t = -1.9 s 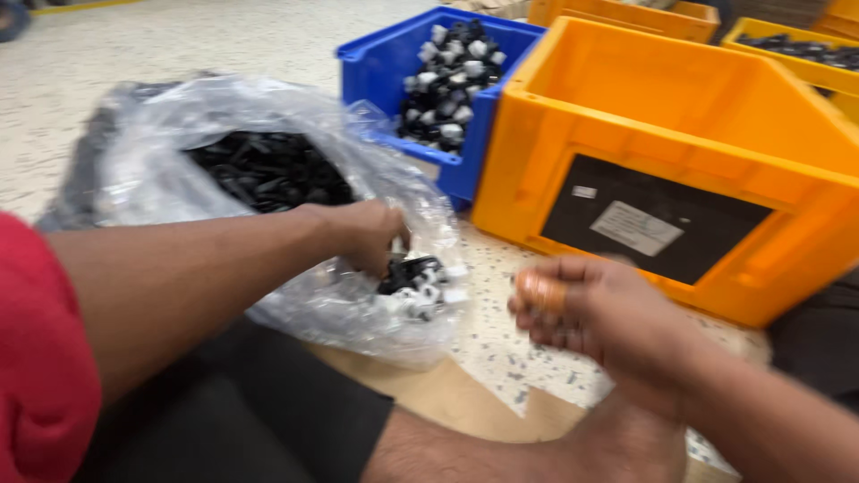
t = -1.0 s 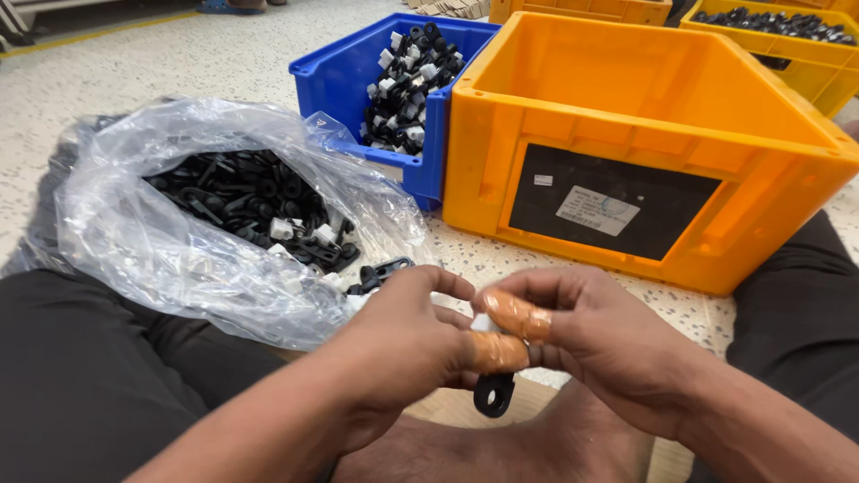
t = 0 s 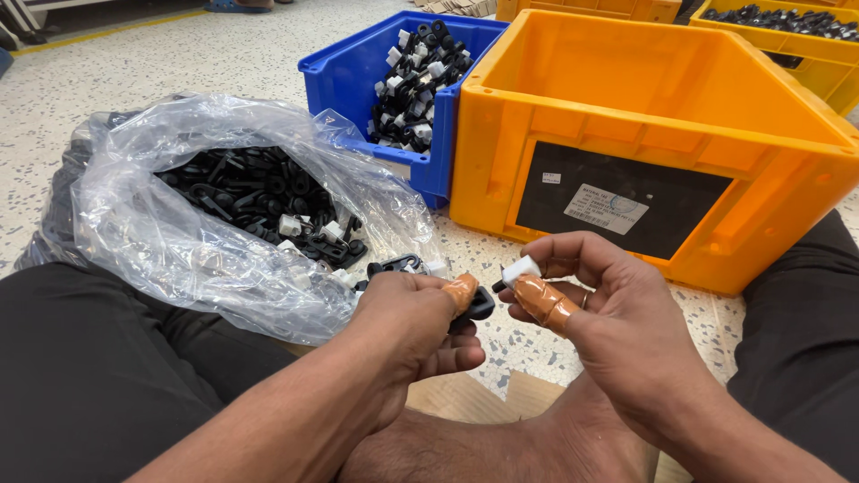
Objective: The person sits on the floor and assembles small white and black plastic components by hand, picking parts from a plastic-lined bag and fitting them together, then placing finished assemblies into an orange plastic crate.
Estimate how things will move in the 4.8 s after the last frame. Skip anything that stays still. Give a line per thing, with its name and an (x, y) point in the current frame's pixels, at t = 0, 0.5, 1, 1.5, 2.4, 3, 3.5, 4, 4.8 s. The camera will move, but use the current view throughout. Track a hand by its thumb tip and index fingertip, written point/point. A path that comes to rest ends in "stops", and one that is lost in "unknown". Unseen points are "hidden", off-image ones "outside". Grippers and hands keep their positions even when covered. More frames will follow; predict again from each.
black rubber grommet: (476, 305) (477, 265) (517, 275) (511, 299) (526, 307) (534, 325) (528, 333) (530, 337) (479, 268)
white connector with metal tab: (519, 272) (518, 280) (522, 316) (524, 271) (527, 281) (532, 300) (535, 310) (540, 319) (499, 261)
left hand: (465, 281)/(475, 312) (491, 274)/(493, 283) (501, 303)/(501, 270) (509, 257)/(517, 283) (503, 267)/(519, 280) (505, 288)/(524, 286) (508, 281)/(525, 293) (517, 277)/(529, 289) (505, 270)/(494, 262)
right hand: (516, 288)/(517, 260) (511, 299)/(511, 268) (535, 294)/(502, 301) (528, 286)/(526, 262) (552, 269)/(527, 261) (552, 283)/(531, 286) (556, 271)/(524, 286) (555, 269)/(533, 267) (538, 271)/(515, 266)

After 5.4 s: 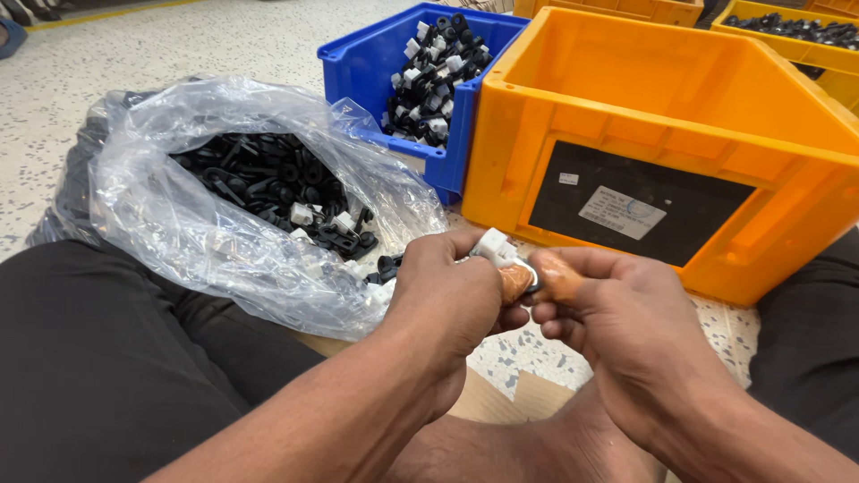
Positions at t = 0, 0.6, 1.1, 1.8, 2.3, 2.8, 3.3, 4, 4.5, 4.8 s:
black rubber grommet: (529, 279) (541, 279) (551, 279) (477, 218) (431, 256) hidden hidden hidden hidden hidden
white connector with metal tab: (495, 248) (506, 246) (519, 237) (498, 206) (450, 247) hidden hidden hidden hidden hidden
black rubber grommet: hidden hidden hidden hidden hidden hidden hidden hidden (446, 216) (528, 273)
white connector with metal tab: hidden hidden hidden hidden hidden hidden hidden hidden (414, 223) (467, 234)
left hand: (510, 266)/(524, 268) (532, 266)/(556, 275) (547, 262)/(554, 272) (512, 229)/(505, 208) (457, 276)/(443, 248) (445, 255)/(433, 235) (429, 233)/(406, 226) (410, 276)/(408, 259) (403, 189)/(430, 212) (494, 243)/(526, 257)
right hand: (541, 259)/(530, 270) (551, 238)/(532, 241) (536, 227)/(523, 226) (560, 208)/(521, 214) (475, 251)/(450, 263) (497, 288)/(476, 255) (524, 335)/(519, 328) (509, 329)/(505, 332) (532, 283)/(516, 275) (518, 293)/(515, 242)

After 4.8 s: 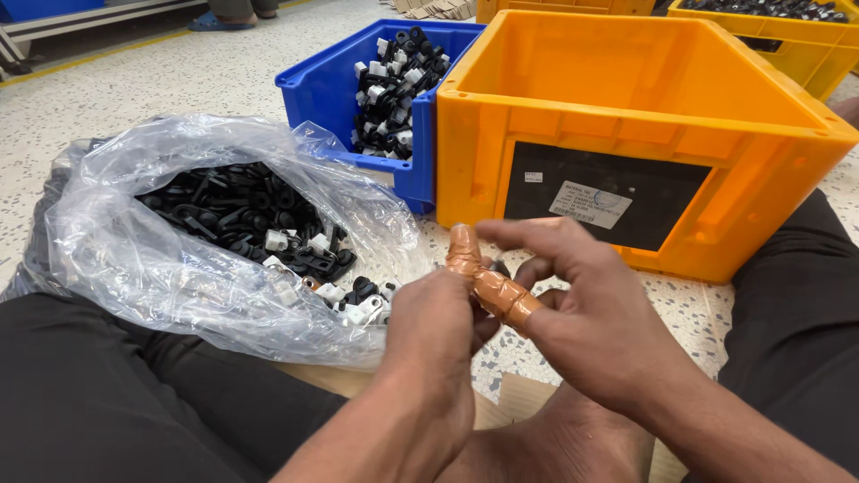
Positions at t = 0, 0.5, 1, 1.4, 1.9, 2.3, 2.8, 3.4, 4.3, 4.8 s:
black rubber grommet: (498, 272) (451, 271) (479, 270) (478, 243) (489, 223) (514, 255) (514, 294) (481, 276) (515, 291) (529, 294)
white connector with metal tab: (434, 240) (524, 248) (510, 243) (524, 241) (527, 250) (520, 296) (530, 250) (494, 249) (514, 266) (541, 272)
left hand: (460, 246)/(496, 256) (449, 271)/(440, 249) (466, 269)/(474, 270) (490, 247)/(480, 254) (506, 240)/(505, 250) (516, 277)/(504, 242) (514, 260)/(510, 269) (478, 257)/(485, 240) (492, 251)/(509, 257) (520, 243)/(535, 252)
right hand: (488, 294)/(482, 243) (534, 272)/(521, 261) (527, 257)/(511, 241) (528, 266)/(525, 249) (531, 274)/(521, 249) (541, 277)/(510, 271) (537, 275)/(525, 258) (511, 282)/(490, 280) (537, 233)/(512, 250) (553, 233)/(528, 234)

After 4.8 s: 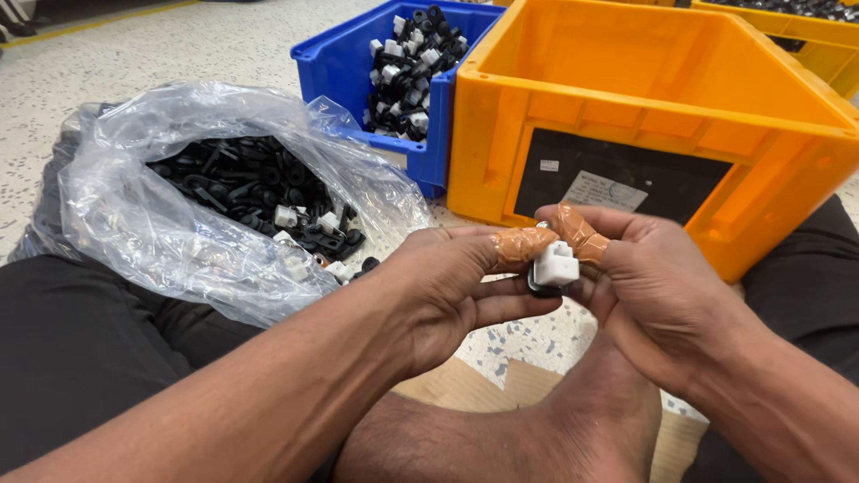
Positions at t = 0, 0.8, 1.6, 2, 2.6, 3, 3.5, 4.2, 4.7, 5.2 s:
black rubber grommet: (542, 286) (495, 246) (531, 268) (535, 271) (533, 254) (541, 256) (556, 274) (525, 220) outside hidden
white connector with metal tab: (556, 264) (513, 236) (492, 240) (499, 240) (500, 232) (505, 235) (526, 235) (497, 201) hidden hidden
left hand: (539, 233)/(552, 244) (504, 211)/(513, 235) (506, 265)/(517, 263) (511, 265)/(520, 268) (520, 251)/(521, 245) (530, 260)/(539, 247) (546, 264)/(552, 264) (523, 222)/(524, 207) (358, 220)/(338, 211) (376, 285)/(390, 266)
right hand: (570, 226)/(544, 225) (556, 257)/(536, 249) (545, 249)/(528, 248) (548, 244)/(529, 247) (560, 240)/(540, 246) (566, 237)/(551, 238) (547, 219)/(535, 213) (587, 212)/(542, 224) outside (540, 305)/(527, 314)

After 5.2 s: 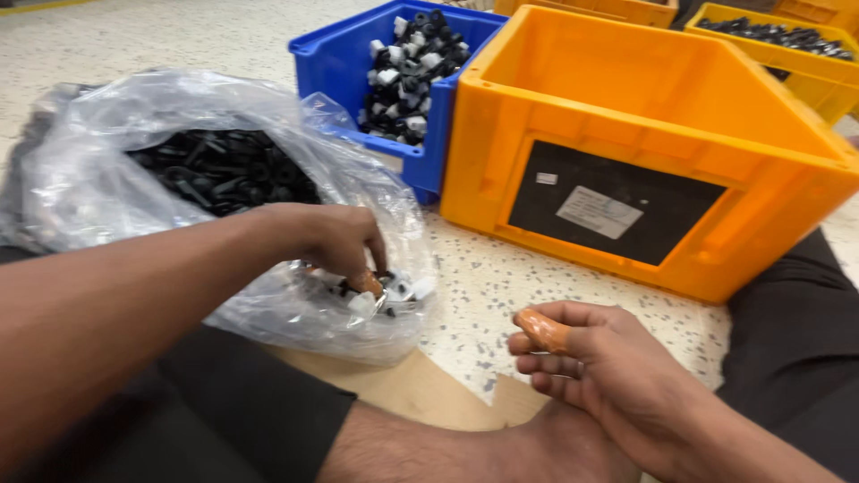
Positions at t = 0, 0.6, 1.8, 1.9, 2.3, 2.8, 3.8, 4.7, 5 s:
black rubber grommet: hidden hidden (440, 280) (433, 290) (457, 278) (474, 280) (513, 227) (513, 295) (521, 300)
white connector with metal tab: hidden (417, 289) (495, 274) (503, 243) (504, 228) (493, 257) (544, 263) (529, 267) (537, 263)
left hand: (364, 293)/(378, 273) (378, 297)/(382, 278) (423, 264)/(445, 282) (416, 269)/(444, 283) (459, 245)/(481, 272) (462, 243)/(484, 264) (527, 242)/(526, 257) (508, 257)/(514, 282) (519, 253)/(518, 276)
right hand: (531, 323)/(517, 331) (503, 319)/(494, 331) (528, 271)/(522, 264) (536, 265)/(539, 244) (532, 276)/(545, 265) (535, 295)/(542, 291) (547, 286)/(548, 253) (532, 296)/(539, 255) (539, 290)/(540, 250)

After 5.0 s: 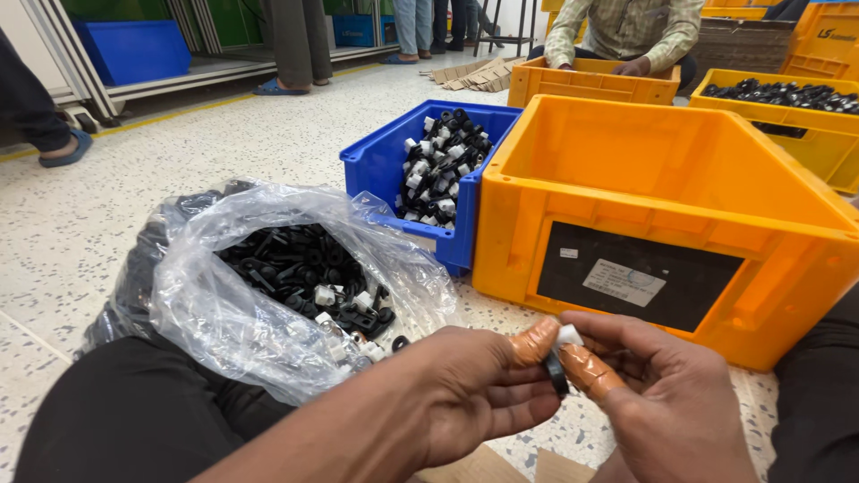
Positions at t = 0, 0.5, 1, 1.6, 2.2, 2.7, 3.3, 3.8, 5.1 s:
black rubber grommet: (556, 373) (533, 377) (520, 408) (556, 375) (556, 390) (544, 403) (532, 354) (548, 365) (503, 344)
white connector with metal tab: (568, 337) (538, 336) (525, 383) (568, 355) (566, 369) (554, 384) (492, 329) (516, 321) (485, 302)
left hand: (549, 329)/(550, 350) (527, 352)/(527, 336) (519, 339)/(528, 362) (545, 326)/(545, 335) (545, 332)/(555, 342) (530, 350)/(541, 362) (517, 340)/(508, 325) (544, 342)/(554, 336) (494, 315)/(492, 306)
right hand: (573, 362)/(570, 322) (577, 385)/(563, 356) (562, 345)/(542, 334) (584, 332)/(566, 320) (575, 324)/(554, 314) (548, 322)/(530, 313) (554, 341)/(529, 342) (552, 326)/(535, 325) (509, 310)/(489, 317)

